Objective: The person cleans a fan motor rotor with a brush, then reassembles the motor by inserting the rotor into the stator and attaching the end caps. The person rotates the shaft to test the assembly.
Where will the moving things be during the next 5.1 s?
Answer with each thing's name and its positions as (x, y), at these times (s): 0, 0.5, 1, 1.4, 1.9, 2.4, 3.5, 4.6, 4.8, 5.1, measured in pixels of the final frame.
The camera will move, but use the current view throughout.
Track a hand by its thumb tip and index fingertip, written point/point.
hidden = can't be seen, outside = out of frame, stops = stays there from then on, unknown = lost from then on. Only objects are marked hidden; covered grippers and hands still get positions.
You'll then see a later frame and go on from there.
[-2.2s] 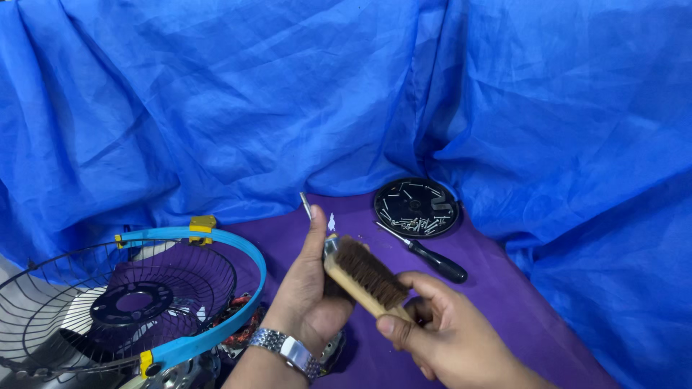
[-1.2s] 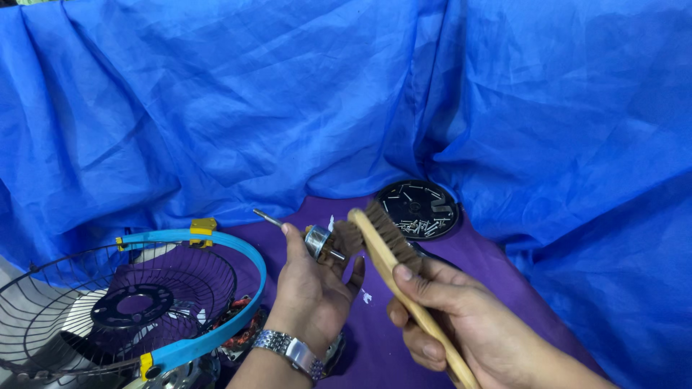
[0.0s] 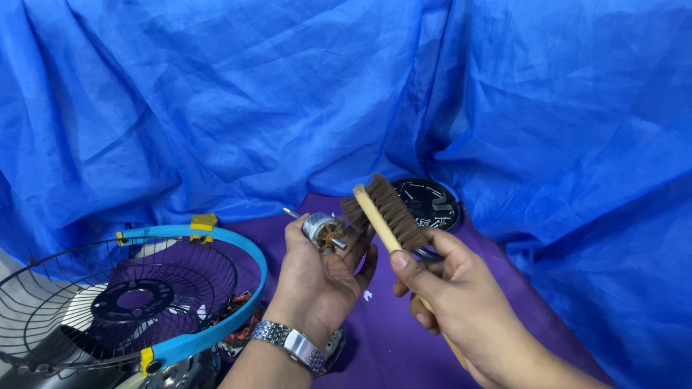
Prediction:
wooden brush with brown bristles: (409, 265) (405, 269) (399, 264) (385, 293) (393, 298) (411, 261) (426, 289) (385, 297) (405, 256) (383, 300)
metal rotor with shaft: (321, 230) (314, 226) (310, 224) (305, 227) (319, 227) (331, 225) (314, 225) (298, 239) (308, 240) (287, 240)
left hand: (307, 214)/(343, 221) (296, 215)/(331, 213) (293, 215)/(332, 205) (287, 220)/(321, 215) (298, 229)/(337, 222) (319, 217)/(354, 213) (299, 211)/(324, 214) (285, 196)/(326, 183) (298, 210)/(338, 186) (270, 212)/(316, 170)
right hand: (394, 254)/(394, 250) (391, 274)/(396, 247) (387, 267)/(391, 243) (370, 297)/(380, 276) (372, 311)/(372, 270) (394, 248)/(399, 243) (408, 303)/(414, 255) (375, 303)/(375, 272) (401, 248)/(396, 240) (376, 302)/(370, 279)

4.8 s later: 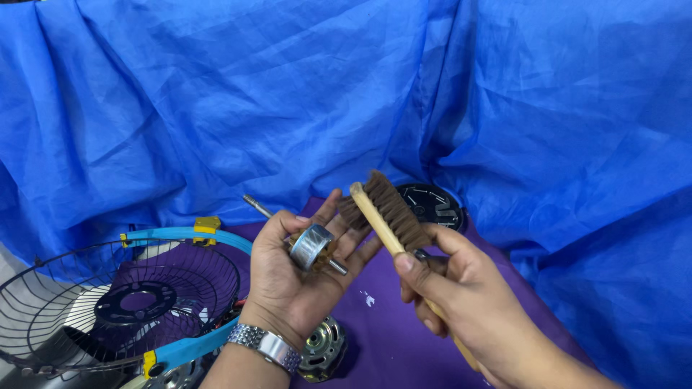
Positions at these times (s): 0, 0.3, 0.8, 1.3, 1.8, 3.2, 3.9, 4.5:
wooden brush with brown bristles: (409, 266) (385, 310) (390, 284) (393, 288) (410, 270) (404, 271) (423, 296) (420, 284)
metal rotor with shaft: (311, 247) (291, 246) (317, 248) (307, 248) (307, 240) (322, 251) (305, 283) (321, 306)
left hand: (303, 217)/(343, 194) (275, 218)/(321, 177) (305, 220)/(338, 213) (310, 239)/(343, 223) (302, 227)/(321, 221) (321, 225)/(334, 219) (316, 261)/(314, 268) (333, 296)/(330, 286)
right hand: (405, 258)/(400, 250) (378, 312)/(372, 288) (373, 290)/(390, 249) (369, 303)/(377, 255) (392, 279)/(399, 240) (392, 282)/(396, 243) (419, 316)/(419, 278) (429, 294)/(416, 256)

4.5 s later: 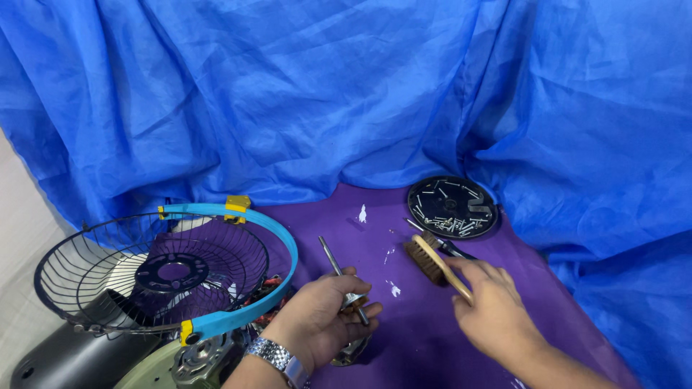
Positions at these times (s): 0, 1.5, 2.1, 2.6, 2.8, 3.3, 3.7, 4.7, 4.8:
wooden brush with brown bristles: (454, 281) (439, 276) stops
metal rotor with shaft: (350, 296) (399, 303) stops
brass-colored motor end cap: (350, 348) (342, 312) (337, 366) (337, 375) (303, 381) stops
silver motor end cap: (208, 357) (208, 357) (208, 357) (208, 357) (208, 357) (208, 357) (208, 357) (252, 332) (244, 326)
black wire fan guard with blue rim: (172, 271) (172, 271) (172, 271) (172, 271) (172, 271) (172, 271) (172, 271) (232, 244) (226, 239)
left hand: (362, 287)/(358, 276) (359, 317)/(317, 292) (306, 327)/(305, 345) (323, 349)/(304, 327) (332, 347)/(279, 313) (309, 335)/(301, 324) (294, 349)/(307, 345) (249, 336)/(250, 320) (251, 342)/(222, 301)
right hand: (460, 292)/(448, 252) (435, 328)/(428, 301) (369, 370)/(350, 347) (381, 337)/(368, 326) (381, 337)/(366, 328) (344, 330)/(331, 323) (323, 320)/(305, 290) (320, 233)/(319, 245) (317, 223)/(317, 240)

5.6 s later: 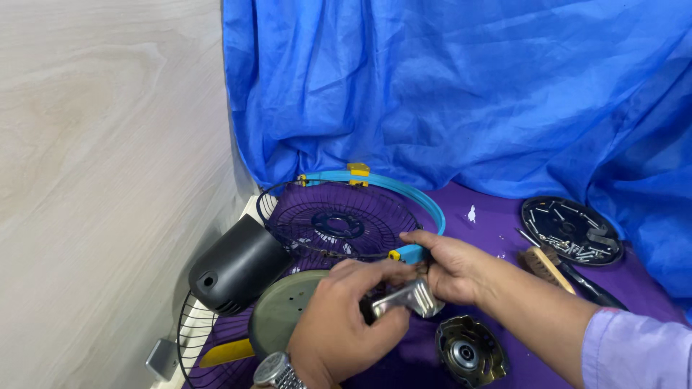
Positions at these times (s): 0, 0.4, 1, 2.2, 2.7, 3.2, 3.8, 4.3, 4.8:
metal rotor with shaft: (498, 308) (498, 308) hidden (555, 340) (582, 354) (621, 350) (634, 327) (597, 287) (601, 292)
stator with red copper windings: (385, 270) (385, 270) (469, 275) hidden (511, 285) (511, 285) (511, 285) (520, 286) (510, 286)
silver motor end cap: (404, 299) (398, 245) (407, 238) (492, 283) (483, 300) (547, 355) (567, 359) (556, 354) (556, 354)
black wire fan guard with blue rim: (337, 225) (355, 243) stops
left hand: (398, 312)/(406, 274) (378, 232)/(392, 227) (386, 222)/(399, 223) (469, 265)/(496, 277) (479, 282)/(482, 298) (529, 334)/(517, 329) (545, 343)/(533, 339) (525, 318)/(499, 257) (528, 318)/(496, 269)
right hand: (403, 235)/(398, 253) (448, 281)/(438, 274) (458, 311)/(457, 270) (543, 349)/(548, 340) (577, 353)/(583, 348) (640, 353)/(620, 338) (628, 326)/(616, 319) (614, 289)/(591, 289) (603, 297)/(594, 282)

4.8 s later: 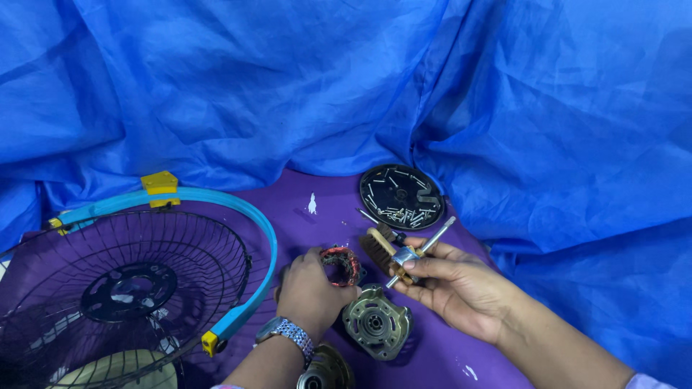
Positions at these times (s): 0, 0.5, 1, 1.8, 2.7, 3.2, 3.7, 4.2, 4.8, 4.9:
metal rotor with shaft: (408, 261) (389, 224) (389, 218) (370, 257) (409, 263) (456, 292) (457, 287) (428, 267) (425, 252) (424, 252)
stator with red copper windings: (337, 268) (367, 235) (380, 224) (359, 264) (390, 270) (427, 302) (429, 288) (391, 275) (392, 267) (391, 267)
silver motor end cap: (376, 323) (376, 323) (376, 323) (376, 323) (376, 323) (384, 325) (373, 295) (365, 288) (367, 283) (370, 280)
left hand: (357, 294)/(322, 252) (392, 262)/(352, 206) (401, 253)/(362, 183) (381, 289)/(344, 223) (425, 314)/(360, 204) (362, 322)/(349, 305) (357, 266)/(365, 281) (355, 243)/(367, 262) (364, 231)/(380, 246) (367, 229)/(382, 248)
right hand: (409, 262)/(401, 244) (388, 244)/(392, 210) (406, 218)/(399, 206) (372, 247)/(375, 244) (382, 272)/(380, 241) (423, 284)/(415, 286) (441, 266)/(425, 276) (402, 259)/(392, 263) (403, 242)/(390, 253) (403, 239)/(390, 252)

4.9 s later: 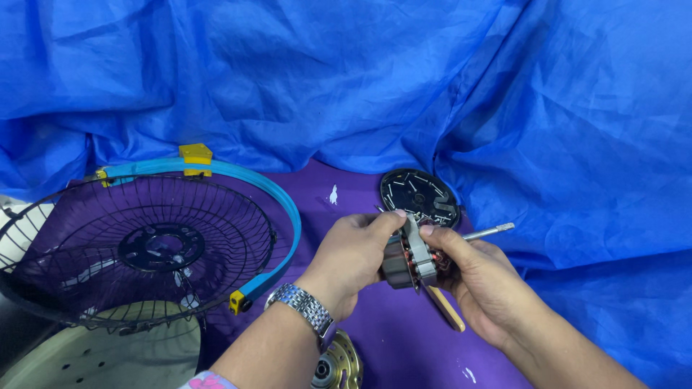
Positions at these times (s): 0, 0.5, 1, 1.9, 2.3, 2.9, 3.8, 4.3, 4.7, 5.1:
metal rotor with shaft: (448, 242) (444, 237) (443, 231) (441, 230) (442, 229) (415, 227) (354, 255) (358, 260) (355, 265) (355, 273)
stator with red copper windings: (417, 251) (418, 248) (417, 243) (416, 237) (415, 238) (406, 244) (352, 269) (355, 270) (352, 275) (352, 280)
brass-colored motor end cap: (335, 363) (335, 363) (335, 363) (335, 363) (335, 363) (335, 363) (359, 344) (441, 247) (411, 242) (402, 248)
silver motor end cap: (397, 260) (394, 256) (390, 251) (388, 252) (387, 252) (392, 269) (350, 295) (356, 296) (357, 300) (360, 305)
left hand: (400, 213)/(408, 235) (393, 206)/(407, 233) (385, 202)/(399, 225) (381, 201)/(401, 222) (381, 201)/(402, 224) (382, 204)/(410, 228) (321, 245)/(344, 253) (325, 248)/(332, 251) (318, 254)/(321, 265) (323, 260)/(325, 268)
right hand: (432, 227)/(414, 240) (429, 231)/(416, 233) (420, 239)/(425, 212) (412, 246)/(427, 206) (410, 248)/(427, 207) (421, 245)/(441, 205) (374, 382)/(380, 353) (424, 283)/(434, 253) (416, 285)/(420, 250) (406, 292)/(410, 248)

